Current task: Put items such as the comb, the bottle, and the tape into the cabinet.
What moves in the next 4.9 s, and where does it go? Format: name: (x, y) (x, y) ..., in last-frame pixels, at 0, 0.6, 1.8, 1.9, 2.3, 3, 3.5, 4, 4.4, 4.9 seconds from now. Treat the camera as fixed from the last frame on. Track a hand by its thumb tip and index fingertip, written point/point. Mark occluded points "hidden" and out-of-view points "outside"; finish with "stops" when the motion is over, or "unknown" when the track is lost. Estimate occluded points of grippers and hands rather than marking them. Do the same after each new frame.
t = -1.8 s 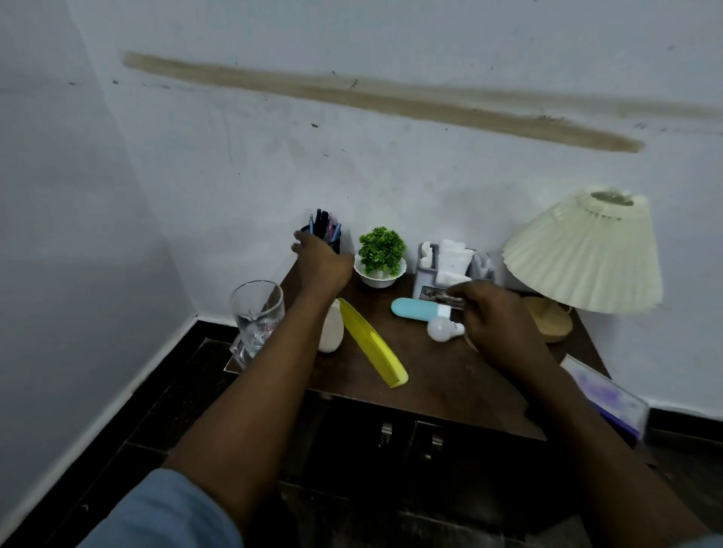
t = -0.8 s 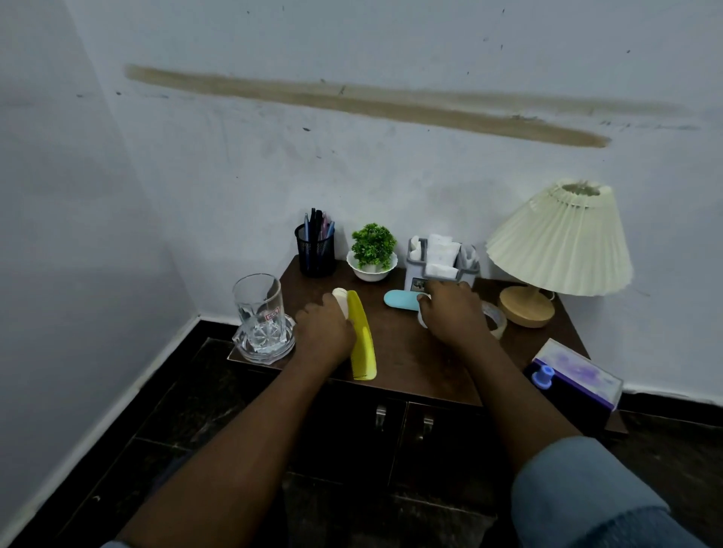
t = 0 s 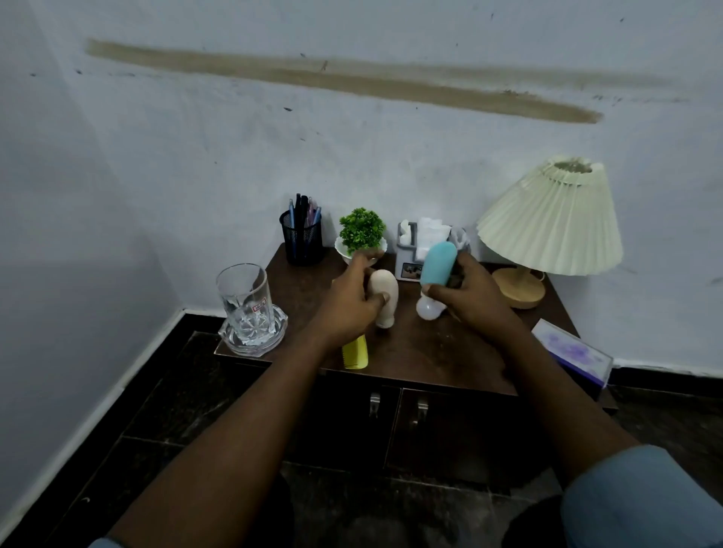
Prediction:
yellow comb: (355, 348) (355, 348) (369, 327) (368, 327) (379, 333) stops
beige squeeze bottle: (383, 296) (405, 312) stops
light blue squeeze bottle: (437, 266) (438, 316) stops
roll of clear tape: (482, 304) (482, 304) (472, 294) (472, 284) (385, 266) (311, 331) (332, 335) stops
white light bulb: (429, 307) hidden hidden hidden hidden hidden hidden (466, 333) (469, 354) (469, 354)
left hand: (385, 296)/(383, 255) (404, 328)/(413, 277) (376, 330)/(380, 301) (378, 329)/(381, 300) (336, 264)/(350, 257) (325, 231)/(346, 245) (364, 254)/(376, 255) (366, 266)/(375, 257) (398, 266)/(410, 260) (533, 363)/(541, 343)
right hand: (422, 288)/(435, 259) (423, 338)/(433, 300) (488, 302)/(481, 290) (485, 293)/(482, 287) (397, 299)/(393, 286) (336, 333)/(332, 322) (460, 315)/(448, 300) (474, 336)/(461, 328) (482, 350)/(459, 344) (607, 338)/(592, 327)

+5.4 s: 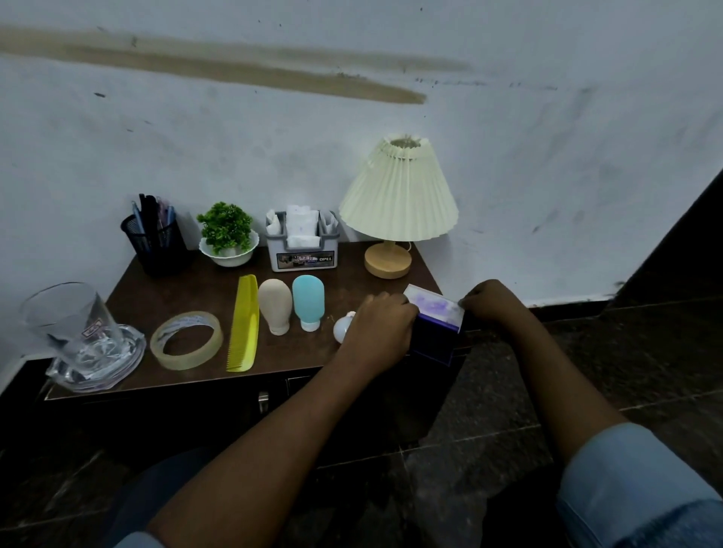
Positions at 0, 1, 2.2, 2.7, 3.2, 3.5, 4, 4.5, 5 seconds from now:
ink pad case: (434, 322) (411, 332) (417, 317) (403, 320) (416, 319) stops
left hand: (411, 314)/(406, 320) (388, 297)/(396, 288) (399, 313)/(409, 290) (369, 307)/(370, 277) (219, 278)/(181, 224) (254, 321)/(221, 262) (242, 373)/(211, 296) (248, 426)/(239, 349) (270, 449)/(300, 388)
right hand: (463, 306)/(469, 312) (427, 363)/(413, 302) (420, 340)/(407, 294) (370, 312)/(371, 259) (286, 286)/(296, 245) (274, 302)/(294, 257) (270, 386)/(295, 311) (291, 423)/(288, 385) (306, 403)/(317, 400)

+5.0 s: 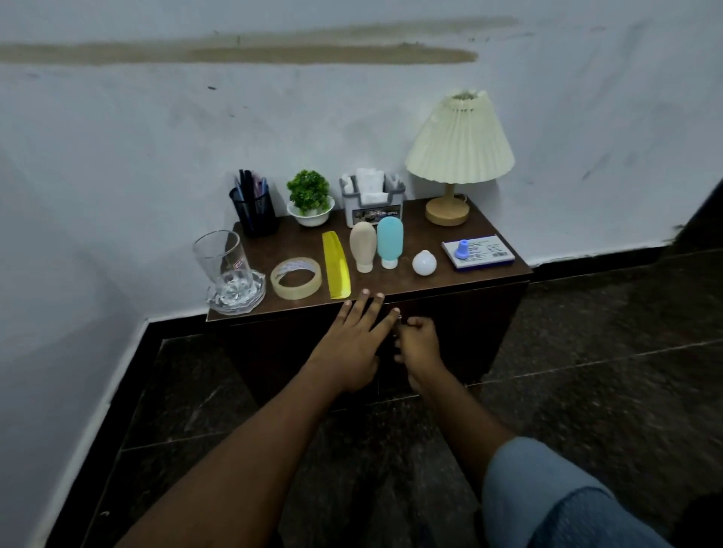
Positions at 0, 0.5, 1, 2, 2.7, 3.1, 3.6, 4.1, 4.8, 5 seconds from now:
dark wooden cabinet door: (458, 337) (467, 348) (483, 374) (577, 414) (597, 399) (597, 399) (597, 399) (597, 399) hidden hidden
dark wooden cabinet door: (288, 350) (288, 350) (288, 350) (288, 350) (288, 350) (293, 347) (317, 408) (274, 433) (204, 486) (204, 482)
left hand: (374, 353)/(393, 305) (418, 335)/(434, 311) (467, 352)/(479, 364) (502, 393)/(566, 360) (417, 359)/(439, 303) (344, 374)/(350, 312) (328, 360)/(309, 336) (265, 386)/(252, 357) (204, 413)/(203, 368) (217, 403)/(205, 360)
right hand: (395, 321)/(402, 321) (422, 342)/(418, 356) (478, 348)/(495, 354) (564, 372)/(580, 327) (429, 369)/(436, 319) (362, 321)/(363, 304) (340, 366)/(349, 378) (241, 443)/(250, 382) (173, 473)/(192, 406) (216, 431)/(212, 404)

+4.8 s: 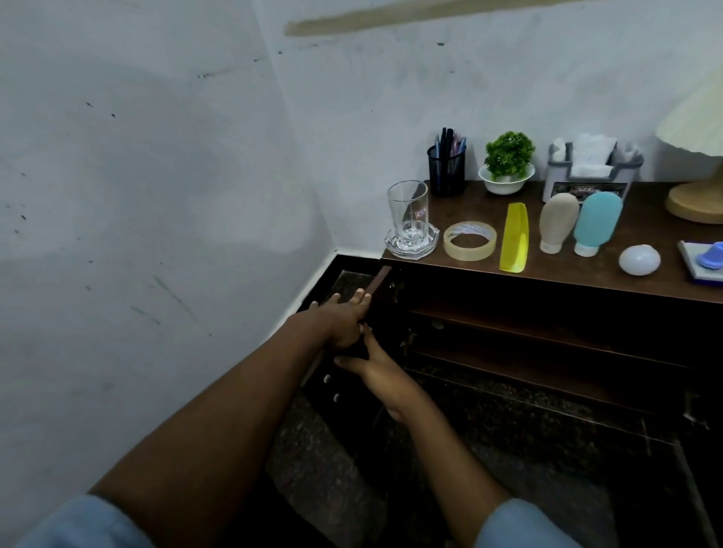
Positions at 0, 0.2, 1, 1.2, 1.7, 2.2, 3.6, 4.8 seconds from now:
clear drinking glass: (409, 212) (409, 212) (409, 212) (408, 209) (472, 182) (501, 304) (480, 296) (452, 287)
glass ashtray: (412, 242) (412, 242) (410, 242) (406, 244) (415, 238) (426, 279) (445, 298) (437, 289)
dark wooden cabinet door: (348, 379) (349, 376) hidden hidden hidden (344, 346) stops
left hand: (360, 328)/(367, 295) (371, 325)/(371, 289) (425, 257)/(381, 226) (426, 251)/(402, 227) (438, 254)/(388, 219) (445, 300)/(411, 248) (454, 319)/(425, 297) (441, 308)/(432, 294)
right hand: (332, 359)/(353, 320) (366, 345)/(367, 325) (414, 235)/(441, 193) (390, 230)/(412, 192) (462, 159)/(463, 164) (486, 277)/(465, 299) (492, 286)/(475, 289) (441, 288)/(449, 285)

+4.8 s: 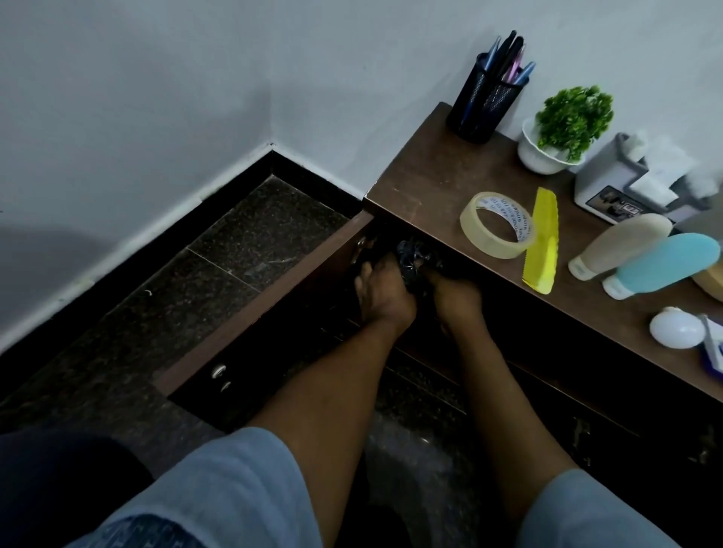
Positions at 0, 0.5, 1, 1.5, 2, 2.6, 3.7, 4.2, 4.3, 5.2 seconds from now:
yellow comb: (542, 241) (542, 241) (542, 241) (541, 264) (488, 350) (497, 335) (496, 322) (501, 319) (502, 321) (571, 369)
roll of clear tape: (497, 224) (497, 224) (497, 224) (480, 257) (434, 333) (465, 315) (467, 291) (470, 291) (471, 290) (471, 297)
left hand: (404, 285)/(398, 263) (428, 308)/(410, 283) (520, 283)/(521, 231) (495, 304)/(464, 271) (434, 369)/(422, 325) (469, 340)/(451, 314) (455, 320)/(479, 295) (457, 322)/(480, 291) (459, 323)/(479, 292) (636, 281)/(612, 198)
right hand: (417, 264)/(426, 262) (461, 313)/(455, 311) (570, 312)/(572, 287) (555, 304)/(560, 313) (549, 390)/(535, 385) (509, 369)/(515, 359) (482, 351)/(491, 324) (472, 351)/(496, 320) (473, 352)/(498, 320) (659, 283)/outside

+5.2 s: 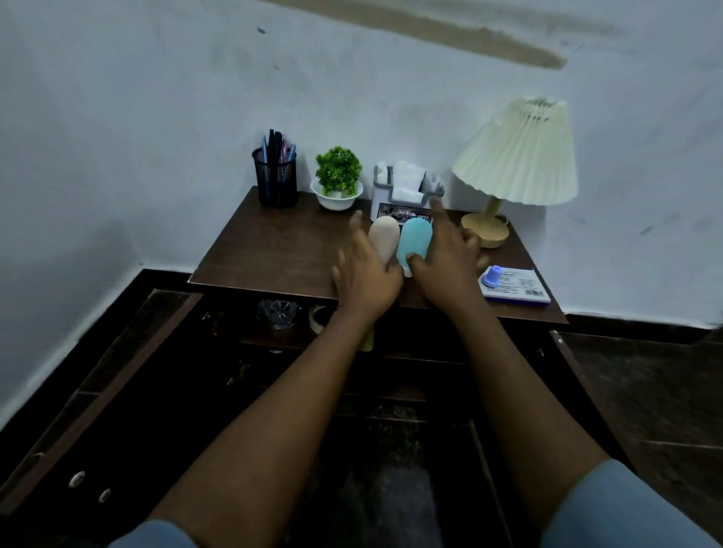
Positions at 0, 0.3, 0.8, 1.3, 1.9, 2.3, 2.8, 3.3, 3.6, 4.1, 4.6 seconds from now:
beige squeeze bottle: (383, 238) (369, 235) (360, 355) (373, 337) (385, 319) (385, 320) (387, 321) (390, 323) hidden hidden hidden
light blue squeeze bottle: (413, 243) (421, 233) (418, 370) (404, 329) (411, 322) (412, 323) (414, 324) (417, 327) hidden hidden hidden
white light bulb: (445, 280) (445, 280) (445, 280) (445, 280) (445, 280) (445, 280) (445, 280) (445, 280) (445, 280) (449, 279) (447, 320)
small blue stamp: (491, 276) (491, 276) (491, 276) (491, 276) (491, 276) (491, 276) (491, 276) (491, 276) (491, 276) (491, 276) (486, 291)
left hand: (398, 262)/(357, 216) (379, 257)/(358, 227) (359, 378)/(351, 358) (371, 324)/(367, 321) (381, 318)/(370, 311) (388, 327)/(371, 311) (389, 328)/(373, 306) (397, 362)/(368, 347) (447, 352)/(437, 325) (465, 286)/(440, 255) (454, 335)/(441, 309)
right hand: (412, 256)/(432, 202) (417, 243)/(438, 211) (411, 384)/(418, 348) (399, 340)/(407, 327) (409, 330)/(418, 330) (410, 330)/(420, 326) (408, 336)/(421, 333) (444, 340)/(450, 356) (497, 308)/(495, 329) (529, 287)/(533, 258) (479, 297)/(481, 289)

